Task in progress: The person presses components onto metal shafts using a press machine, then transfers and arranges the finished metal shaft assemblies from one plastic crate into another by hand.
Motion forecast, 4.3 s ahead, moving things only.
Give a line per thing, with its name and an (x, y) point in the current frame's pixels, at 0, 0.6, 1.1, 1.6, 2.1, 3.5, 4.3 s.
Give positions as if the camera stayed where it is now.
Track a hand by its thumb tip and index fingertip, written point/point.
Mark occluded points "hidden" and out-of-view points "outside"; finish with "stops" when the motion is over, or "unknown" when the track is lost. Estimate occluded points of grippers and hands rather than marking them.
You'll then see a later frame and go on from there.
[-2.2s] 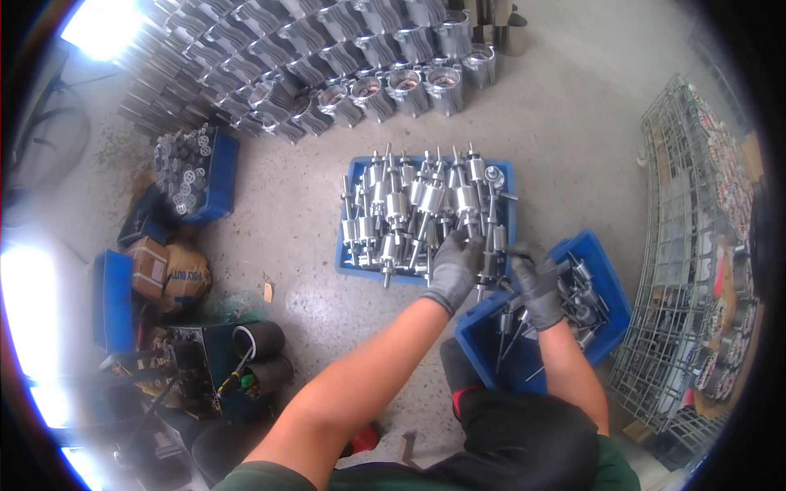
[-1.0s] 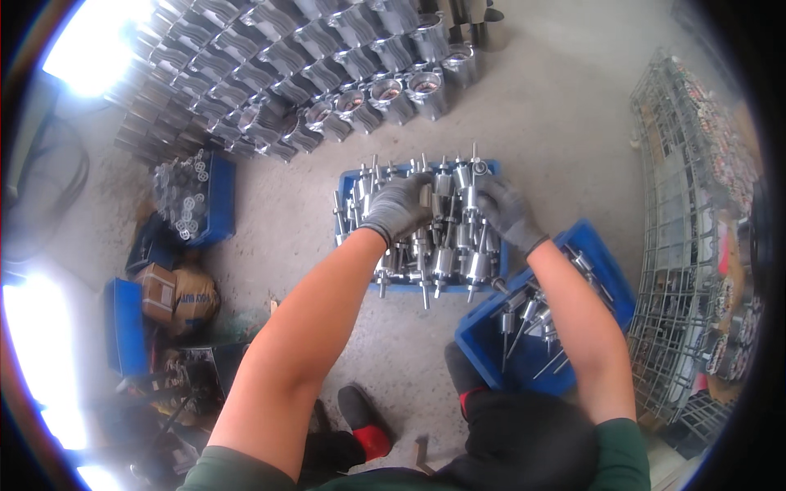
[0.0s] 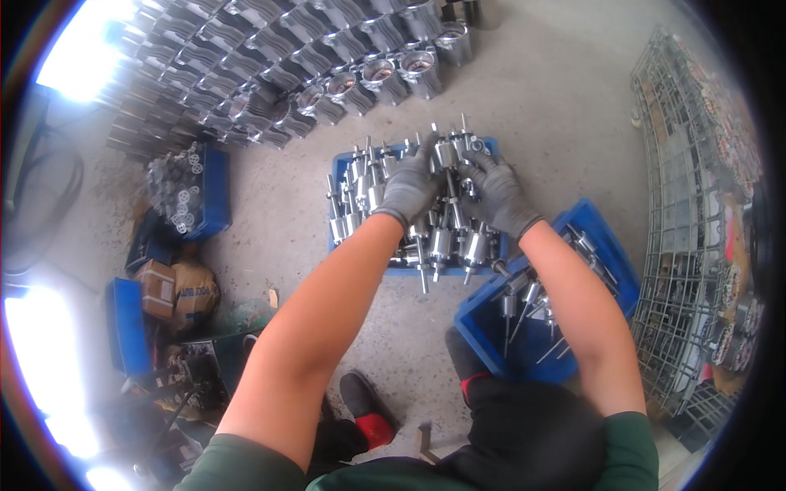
steel rotor shaft with bearings: hidden hidden hidden hidden hidden (562, 280) (404, 262)
steel rotor shaft with bearings: hidden (463, 217) (460, 229) (462, 236) (462, 240) (461, 214) hidden
left hand: (442, 175)/(433, 141) (400, 207)/(368, 182) (463, 245)/(439, 208) (469, 243)/(460, 215) (471, 261)/(456, 224) (352, 239)/(343, 209) (397, 299)/(404, 276)
right hand: (466, 199)/(462, 167) (486, 258)/(487, 227) (491, 264)/(489, 227) (512, 246)/(515, 230) (495, 242)/(493, 236) (553, 274)/(550, 266) (371, 269)/(373, 242)

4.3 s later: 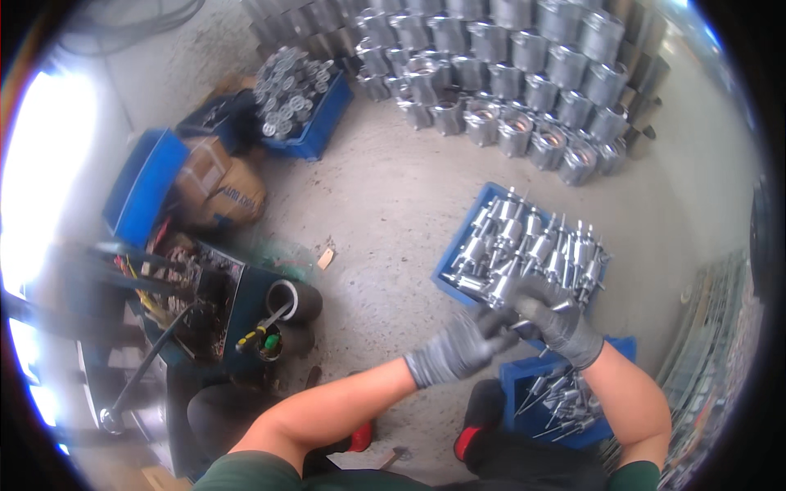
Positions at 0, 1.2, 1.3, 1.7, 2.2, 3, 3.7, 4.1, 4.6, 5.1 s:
steel rotor shaft with bearings: (531, 319) (469, 249) (468, 254) (464, 255) (467, 240) (476, 229) (473, 235) stops
left hand: (491, 342)/(519, 329) (504, 283)/(477, 263) (500, 290)/(477, 269) (470, 302)/(462, 291) (449, 216)/(443, 206) (478, 292)/(464, 284) (475, 302)/(461, 287) (452, 287)/(454, 284) (461, 299)/(455, 284) (464, 298)/(452, 286)
right hand: (516, 314)/(515, 288) (475, 214)/(472, 220) (466, 224)/(470, 229) (470, 225)/(467, 237) (458, 235)/(457, 230) (467, 231)/(464, 217) (460, 243)/(462, 247) (435, 252)/(440, 250) (455, 241)/(461, 221) (451, 238)/(451, 239)

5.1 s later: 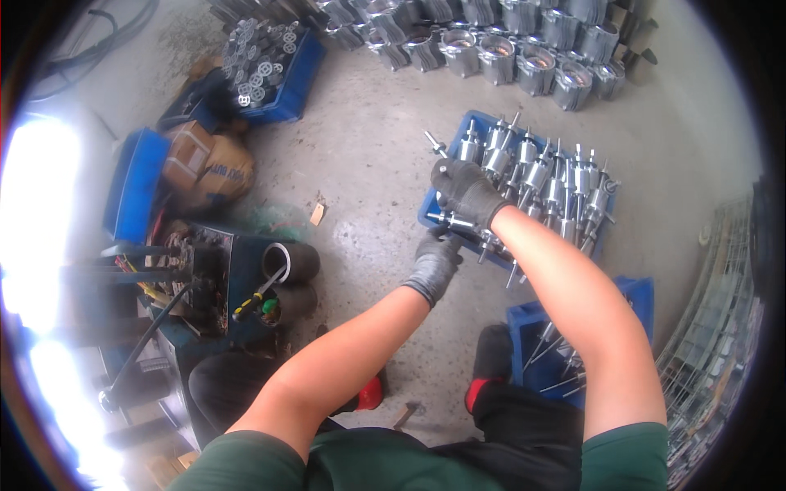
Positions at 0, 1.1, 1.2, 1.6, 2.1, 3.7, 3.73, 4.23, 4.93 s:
steel rotor shaft with bearings: (454, 168) (460, 171) (459, 167) (455, 169) (455, 174) (458, 159) (460, 154) (456, 97) (479, 123)
left hand: (460, 238)/(448, 226) (473, 233)/(460, 222) (469, 233)/(456, 222) (468, 245)/(452, 222) (472, 257)/(453, 226) (461, 124)/(458, 117) (461, 112)/(458, 103) (448, 72)/(445, 61) (478, 103)/(476, 98)
right hand: (433, 174)/(435, 175) (458, 184)/(457, 181) (446, 186)/(444, 183) (458, 193)/(457, 188) (451, 200)/(448, 194) (495, 147)/(492, 139) (495, 142)/(493, 133) (479, 167)/(475, 147) (496, 170)/(485, 152)

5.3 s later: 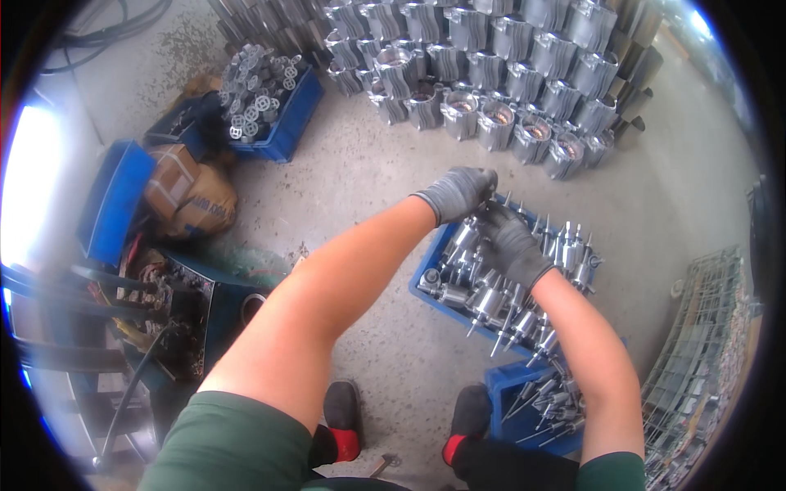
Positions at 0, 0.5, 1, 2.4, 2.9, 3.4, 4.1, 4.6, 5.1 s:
steel rotor shaft with bearings: (485, 206) (485, 208) (481, 202) (470, 194) (456, 186) (466, 191) (462, 197) (474, 195) (462, 202)
left hand: (488, 190)/(485, 181) (498, 184)/(491, 181) (522, 180)/(497, 172) (486, 157)/(477, 163) (467, 207)/(457, 185) (456, 203)/(445, 194) (461, 200)/(450, 196) (477, 195)/(462, 184) (465, 192)/(465, 197)
right hand: (487, 241)/(479, 220) (486, 244)/(486, 232) (481, 242)/(485, 229) (481, 244)/(482, 231) (474, 236)/(476, 223) (476, 238)/(479, 223) (475, 187)/(479, 176) (495, 184)/(493, 180) (472, 196)/(470, 193)

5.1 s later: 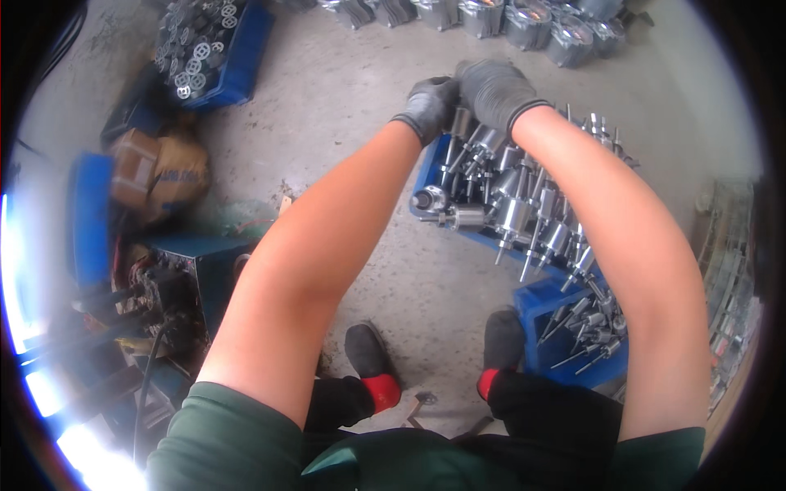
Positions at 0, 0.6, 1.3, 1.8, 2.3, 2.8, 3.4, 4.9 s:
steel rotor shaft with bearings: (462, 96) (452, 81) (482, 89) stops
steel rotor shaft with bearings: hidden hidden hidden (592, 318) (575, 317) (532, 197) (522, 184) (498, 160)
left hand: (463, 83)/(464, 90) (452, 84)/(441, 95) (442, 172)/(423, 176) (402, 157)/(384, 142) (296, 439)/(289, 409) (332, 433)/(330, 396) (317, 441)/(315, 402) (326, 421)/(327, 386)
right hand: (472, 86)/(470, 83) (463, 63)/(462, 53) (642, 237)/(625, 214) (590, 317)/(589, 311) (565, 310)/(562, 310) (515, 203)/(521, 181) (507, 196)/(510, 155) (473, 167)/(479, 145)

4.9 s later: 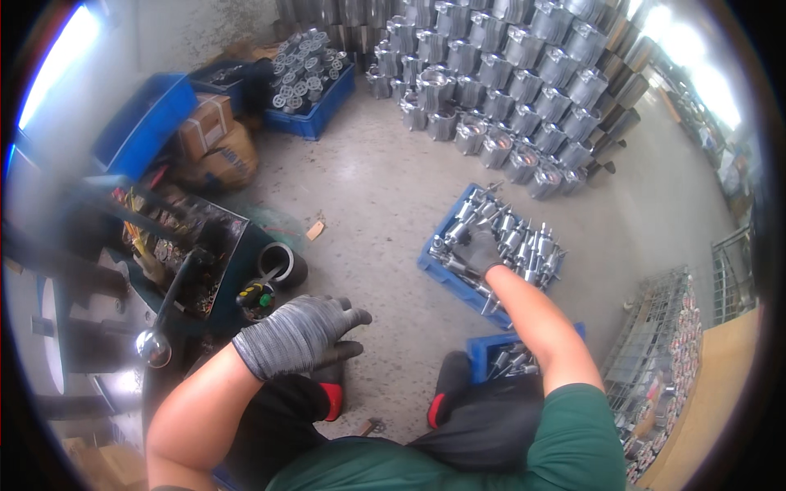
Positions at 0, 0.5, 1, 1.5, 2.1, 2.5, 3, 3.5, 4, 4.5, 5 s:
steel rotor shaft with bearings: (454, 264) (452, 263) (455, 262) (440, 296) (456, 256) (455, 256) (450, 250) (453, 259) stops
partly filled blue plastic crate: (522, 360) (522, 360) (522, 360) (522, 360) (522, 360) (522, 360) (522, 360) (522, 360) (546, 361) (526, 370) (522, 366)
left hand: (358, 345)/(364, 319) (351, 347)/(355, 323) (349, 346)/(356, 322) (351, 349)/(358, 322) (352, 353)/(362, 323) (350, 351)/(357, 324) (346, 343)/(350, 318) (346, 343)/(347, 313) (318, 374)/(322, 338) (213, 467)/(210, 446) (115, 424)/(110, 416)
right hand: (458, 243)/(465, 231) (442, 266)/(453, 250) (437, 261)/(447, 252) (433, 307)/(435, 285) (448, 266)/(460, 254) (446, 259)/(463, 251) (443, 255)/(456, 234) (465, 256)/(467, 239) (505, 386)/(507, 385) (474, 360)/(479, 358) (477, 262)/(474, 255)

